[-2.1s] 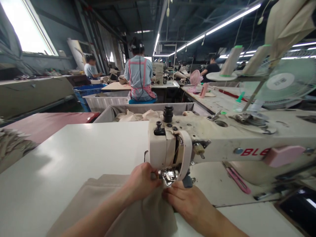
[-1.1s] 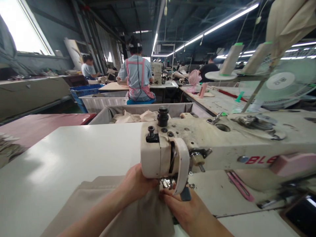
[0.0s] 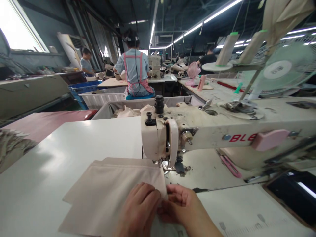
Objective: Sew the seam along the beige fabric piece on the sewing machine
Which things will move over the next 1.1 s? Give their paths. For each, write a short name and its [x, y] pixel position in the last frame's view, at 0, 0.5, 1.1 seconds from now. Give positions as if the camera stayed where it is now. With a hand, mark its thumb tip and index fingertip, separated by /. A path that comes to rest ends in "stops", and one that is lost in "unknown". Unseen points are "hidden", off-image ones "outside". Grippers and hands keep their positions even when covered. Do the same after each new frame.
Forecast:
left hand: [156, 198]/[159, 206] [162, 212]/[165, 210] [163, 210]/[164, 215]
right hand: [158, 205]/[158, 194] [158, 206]/[160, 219] [167, 216]/[164, 218]

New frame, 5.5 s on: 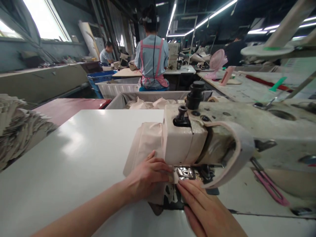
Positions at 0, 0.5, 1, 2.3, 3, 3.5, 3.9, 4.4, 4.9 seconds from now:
beige fabric piece: [147, 157] [146, 150] [134, 201] [135, 191] [135, 191] [134, 190] [134, 188] stops
right hand: [191, 203]/[177, 188] [191, 207]/[177, 190] [196, 226]/[180, 202] [185, 186]/[179, 189] [186, 189]/[183, 188] [186, 187]/[184, 189] [187, 187]/[186, 189] [186, 188]/[183, 190] [187, 199]/[176, 185]

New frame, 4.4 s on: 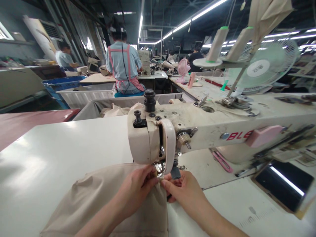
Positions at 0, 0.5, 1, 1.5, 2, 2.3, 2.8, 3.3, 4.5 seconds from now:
beige fabric piece: [111, 199] [110, 200] [109, 200] [112, 192] [112, 188] [107, 187] [106, 193] [103, 189] [104, 181]
left hand: [156, 179]/[153, 183] [152, 177]/[152, 180] [150, 176]/[152, 178] [149, 169]/[152, 172] unknown
right hand: [163, 183]/[162, 186] [165, 193]/[154, 184] [163, 195]/[152, 183] [168, 197]/[153, 177] [170, 195]/[154, 178] [171, 195]/[157, 188] [170, 213]/[154, 203] [173, 200]/[153, 187] [175, 204]/[156, 184]

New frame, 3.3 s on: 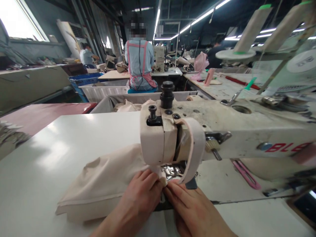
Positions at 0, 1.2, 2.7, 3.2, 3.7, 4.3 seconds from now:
beige fabric piece: [113, 183] [114, 174] [113, 172] [113, 172] [114, 167] [114, 168]
left hand: [162, 185]/[164, 191] [158, 180]/[161, 186] [156, 180]/[161, 183] [156, 180]/[159, 186] [155, 169]/[159, 172] [155, 166]/[159, 169]
right hand: [183, 209]/[161, 190] [184, 213]/[165, 187] [186, 201]/[165, 181] [186, 195]/[167, 180] [186, 194]/[168, 179] [188, 194]/[170, 182]

